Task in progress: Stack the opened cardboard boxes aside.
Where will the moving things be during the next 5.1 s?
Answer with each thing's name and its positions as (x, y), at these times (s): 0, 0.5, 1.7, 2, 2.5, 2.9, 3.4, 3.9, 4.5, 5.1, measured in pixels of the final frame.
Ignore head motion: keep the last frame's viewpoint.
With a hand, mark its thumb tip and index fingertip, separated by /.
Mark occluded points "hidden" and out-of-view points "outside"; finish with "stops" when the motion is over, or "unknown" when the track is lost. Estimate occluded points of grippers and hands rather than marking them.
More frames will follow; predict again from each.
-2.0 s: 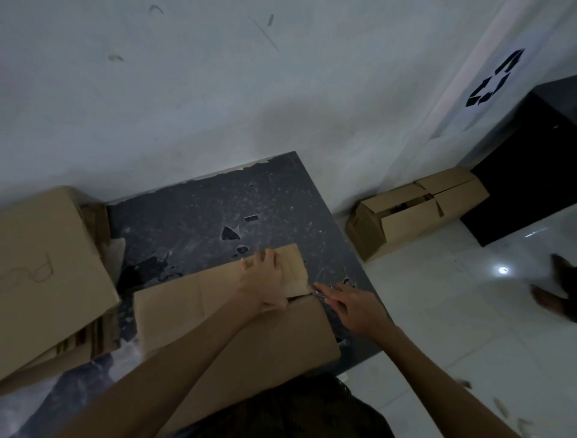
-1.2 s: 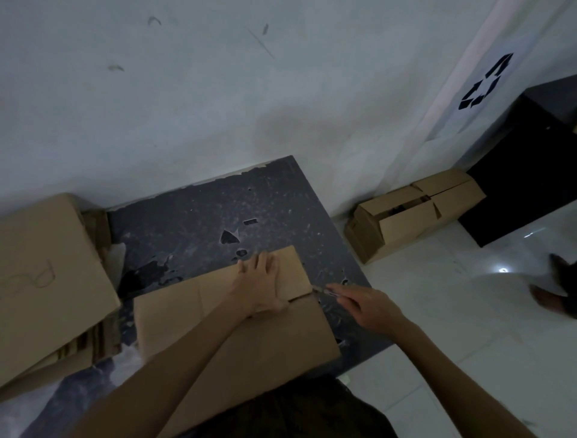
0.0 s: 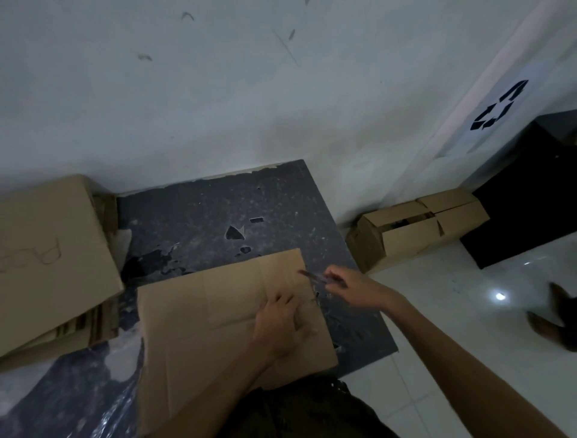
cardboard box with green printed interior: (233, 325) (234, 324) (239, 327) (236, 326) (237, 323) (229, 324) (227, 328) (227, 330) (223, 332) (226, 335)
green utility knife: (323, 278) (334, 304) (161, 349) (156, 364) (150, 374) (153, 371) (138, 365) (139, 370) (139, 372) (138, 380)
left hand: (316, 322)/(301, 293) (320, 326)/(298, 306) (156, 364)/(159, 339) (143, 383)/(151, 364) (132, 391)/(146, 351) (137, 381)/(152, 367) (129, 374)/(139, 362) (126, 386)/(135, 367) (133, 386)/(145, 362) (133, 388)/(132, 355)
right hand: (325, 286)/(324, 284) (336, 303)/(333, 306) (216, 329)/(183, 275) (214, 332)/(185, 276) (204, 324)/(174, 290) (184, 337)/(143, 286) (183, 333)/(141, 289) (165, 355)/(126, 306) (154, 364)/(135, 322) (158, 366)/(135, 325)

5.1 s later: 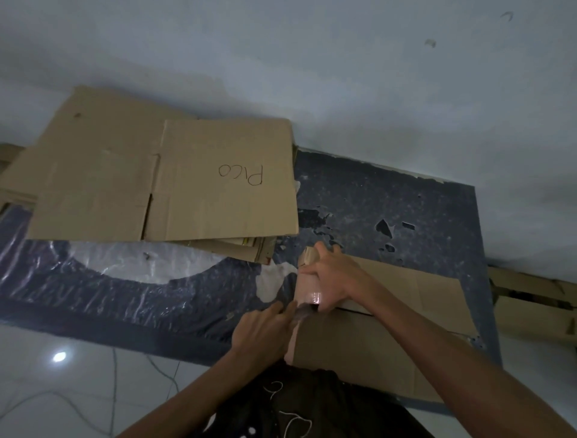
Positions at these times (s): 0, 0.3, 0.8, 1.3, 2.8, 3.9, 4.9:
green utility knife: (299, 314) (302, 312) (298, 312) (295, 310) (295, 309) stops
left hand: (296, 318)/(298, 291) (301, 313)/(300, 288) (296, 318)/(295, 287) (290, 312)/(294, 294) (292, 309)/(288, 300) (288, 310)/(285, 297) (288, 311)/(284, 298)

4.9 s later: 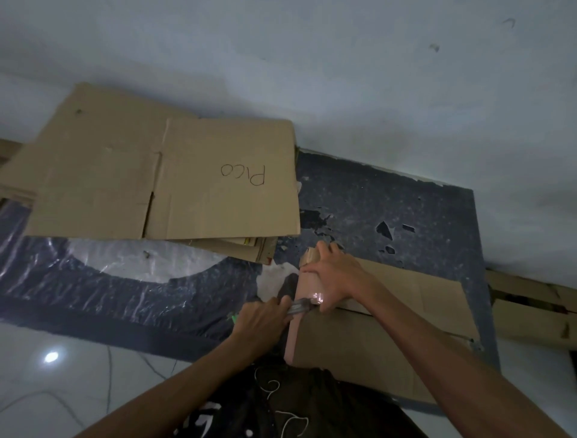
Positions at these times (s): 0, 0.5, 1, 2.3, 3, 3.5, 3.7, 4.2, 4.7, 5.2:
cardboard box with green printed interior: (380, 321) (383, 322) (380, 319) (388, 319) (391, 329) (390, 320) (389, 317) (385, 316) (433, 273) (422, 297)
green utility knife: (292, 308) (257, 288) (288, 301) (297, 275) (235, 315) stops
left hand: (290, 311)/(285, 299) (259, 289)/(252, 277) (287, 298)/(286, 297) (304, 282)/(293, 278) (290, 293)/(289, 292) (361, 240)/(340, 205) (370, 271)/(338, 230) (379, 291)/(330, 245) (385, 274)/(379, 214) (363, 352)/(351, 310)
right hand: (318, 310)/(301, 265) (326, 309)/(303, 266) (323, 303)/(309, 263) (307, 321)/(317, 308) (392, 324)/(383, 331) (382, 422)/(429, 358) (390, 382)/(438, 343) (411, 325)/(440, 307) (476, 303)/(516, 257) (470, 353)/(475, 344)

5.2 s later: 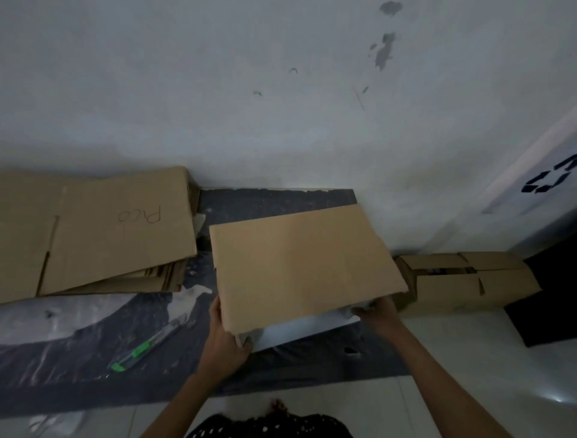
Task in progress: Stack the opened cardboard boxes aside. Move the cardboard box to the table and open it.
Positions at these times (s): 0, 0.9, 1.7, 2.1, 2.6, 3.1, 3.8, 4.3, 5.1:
cardboard box with green printed interior: (302, 275) (322, 268) (303, 257) (312, 266) (288, 268) (284, 262) (317, 263) (300, 295) (295, 301)
left hand: (257, 336)/(244, 303) (223, 246)/(212, 262) (187, 249)/(195, 247) (248, 251)/(262, 267) (249, 330)/(236, 325) (252, 310)/(243, 296) (223, 267)/(226, 257) (203, 279)/(212, 291) (236, 304)/(225, 307)
right hand: (353, 311)/(359, 304) (245, 299)/(245, 271) (203, 316)/(232, 272) (241, 267)/(257, 266) (281, 288)/(270, 270) (271, 280)/(285, 267) (337, 263)/(332, 264) (304, 317)/(296, 297) (376, 307)/(386, 305)

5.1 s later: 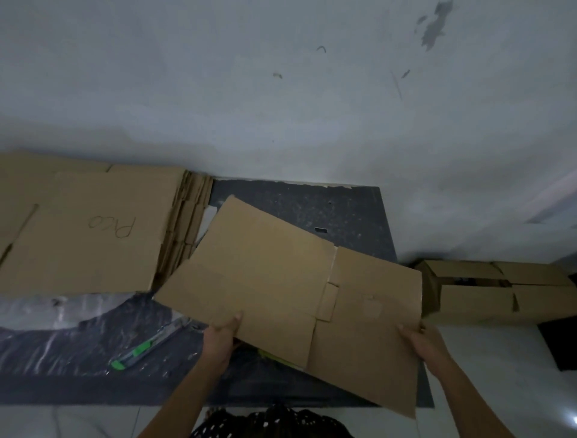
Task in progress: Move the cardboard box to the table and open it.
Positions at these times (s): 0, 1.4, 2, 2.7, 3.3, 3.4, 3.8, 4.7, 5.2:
cardboard box with green printed interior: (307, 298) (87, 229) (85, 215) (103, 221) (75, 205) stops
left hand: (241, 311)/(230, 311) outside (4, 226)/outside (42, 226)/(48, 216) outside outside outside outside outside
right hand: (395, 326)/(406, 323) (148, 208)/(171, 205) (109, 203)/(129, 184) (112, 216)/(138, 202) outside outside outside outside outside

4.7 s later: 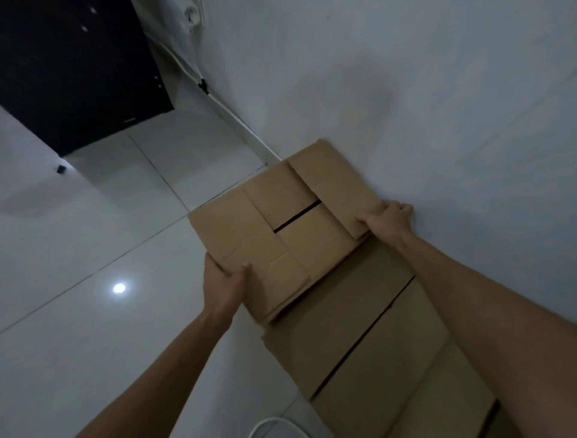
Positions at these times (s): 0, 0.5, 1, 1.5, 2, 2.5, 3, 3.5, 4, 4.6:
shallow brown cardboard box marked PICO: (288, 226) (334, 106) hidden hidden hidden hidden hidden hidden hidden hidden
left hand: (248, 261)/(220, 247) (104, 86)/(83, 90) unknown
right hand: (356, 216)/(380, 209) (534, 118)/(548, 129) unknown

